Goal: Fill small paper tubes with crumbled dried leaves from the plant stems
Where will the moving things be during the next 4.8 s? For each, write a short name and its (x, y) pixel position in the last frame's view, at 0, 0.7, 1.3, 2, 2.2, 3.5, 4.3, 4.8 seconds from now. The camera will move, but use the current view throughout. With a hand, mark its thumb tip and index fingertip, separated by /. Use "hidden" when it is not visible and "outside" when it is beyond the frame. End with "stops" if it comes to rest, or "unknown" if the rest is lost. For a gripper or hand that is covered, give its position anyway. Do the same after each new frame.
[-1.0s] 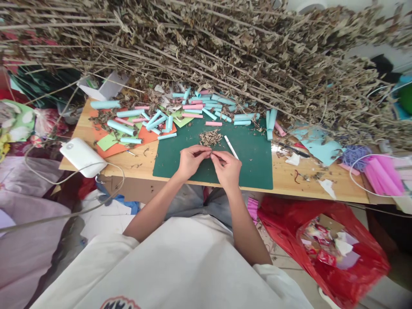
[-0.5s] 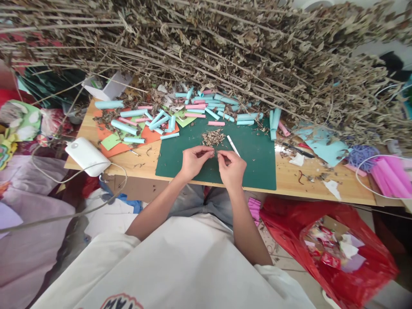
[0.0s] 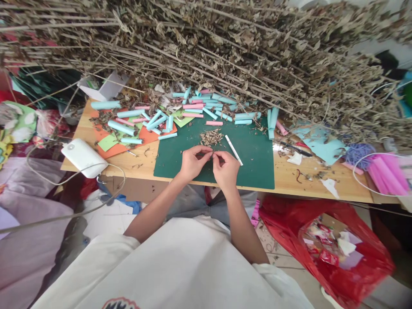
left hand: (213, 154)/(212, 151) (213, 154)/(212, 152) (214, 153)/(213, 151) (214, 155)/(214, 154) (213, 152)/(212, 152) (211, 155)/(213, 150) (210, 155)/(215, 154) (199, 156)/(203, 154)
right hand: (215, 155)/(211, 155) (217, 155)/(212, 154) (222, 156)/(217, 151) (217, 156)/(213, 156) (220, 153)/(217, 153) (217, 155)/(213, 154) (221, 155)/(217, 150) (225, 137)/(220, 137)

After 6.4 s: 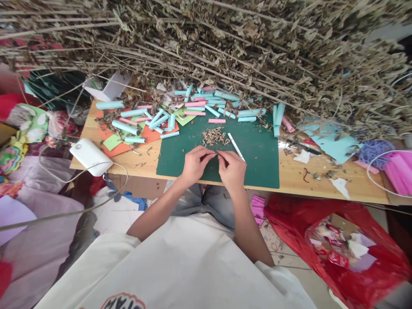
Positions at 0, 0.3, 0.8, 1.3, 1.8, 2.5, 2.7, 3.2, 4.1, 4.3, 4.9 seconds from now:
small dried leaf piece: hidden hidden hidden hidden hidden hidden hidden hidden (224, 138) (227, 138) (234, 135)
right hand: (221, 155)/(216, 153) (220, 156)/(215, 156) (219, 157)/(216, 153) (219, 157)/(215, 157) (218, 157)/(216, 154) (218, 158)/(217, 153) (218, 157)/(216, 156) (217, 157)/(216, 154) (227, 144)/(223, 139) (229, 140)/(225, 140) (235, 135)/(233, 135)

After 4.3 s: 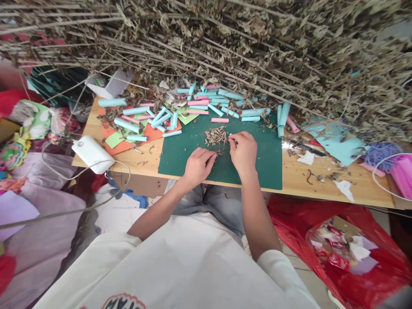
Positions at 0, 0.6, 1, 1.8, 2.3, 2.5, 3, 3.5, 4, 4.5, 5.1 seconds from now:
small dried leaf piece: (229, 137) (237, 134) (233, 136) (220, 149) (215, 149) (215, 150) (214, 150) (214, 151) (216, 152) stops
left hand: (215, 156)/(217, 156) (216, 156)/(218, 157) (216, 154)/(218, 153) (219, 151)/(219, 146) (212, 150)/(212, 151) (210, 149)/(212, 151) (211, 149)/(212, 151) (211, 151)/(213, 152) stops
right hand: (232, 139)/(227, 139) (238, 135)/(236, 135) (234, 134)/(234, 135) (220, 148)/(221, 147) (220, 151)/(216, 149) (221, 151)/(216, 150) (225, 151)/(220, 145) (225, 151)/(220, 150) (221, 152)/(217, 155) (219, 155)/(216, 150) (224, 152)/(219, 150)

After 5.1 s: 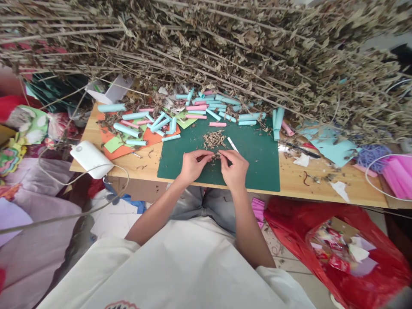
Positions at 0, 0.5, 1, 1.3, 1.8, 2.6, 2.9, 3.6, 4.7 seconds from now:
left hand: (211, 156)/(213, 154) (213, 157)/(214, 156) (212, 156)/(213, 155) (213, 158)/(214, 157) (211, 154)/(213, 152) (214, 154)/(218, 154) (214, 153)/(218, 151) (205, 153)/(210, 144) (202, 153)/(208, 147)
right hand: (222, 155)/(217, 153) (217, 157)/(213, 157) (219, 157)/(214, 152) (217, 157)/(214, 156) (214, 157)/(212, 150) (223, 154)/(220, 153) (221, 155)/(216, 152) (222, 137)/(224, 137) (223, 132)/(220, 127)

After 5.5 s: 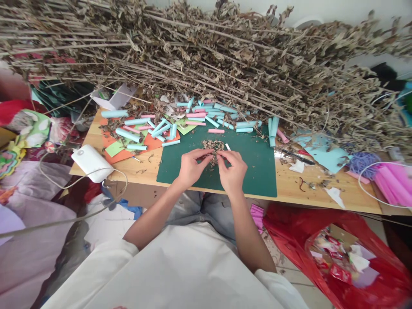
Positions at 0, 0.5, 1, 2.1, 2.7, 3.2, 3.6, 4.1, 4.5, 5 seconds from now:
left hand: (213, 156)/(214, 150) (211, 159)/(212, 156) (211, 159)/(211, 159) (213, 161)/(214, 162) (213, 161)/(215, 161) (213, 161)/(215, 159) (213, 161)/(216, 161) (211, 159)/(213, 159) (212, 160)/(214, 159) (213, 162)/(215, 162)
right hand: (221, 155)/(216, 152) (218, 160)/(214, 159) (224, 158)/(220, 157) (215, 162)/(214, 162) (216, 161)/(215, 163) (216, 162)/(213, 162) (217, 162)/(215, 163) (220, 160)/(219, 156) (215, 163)/(214, 159) (217, 163)/(215, 166)

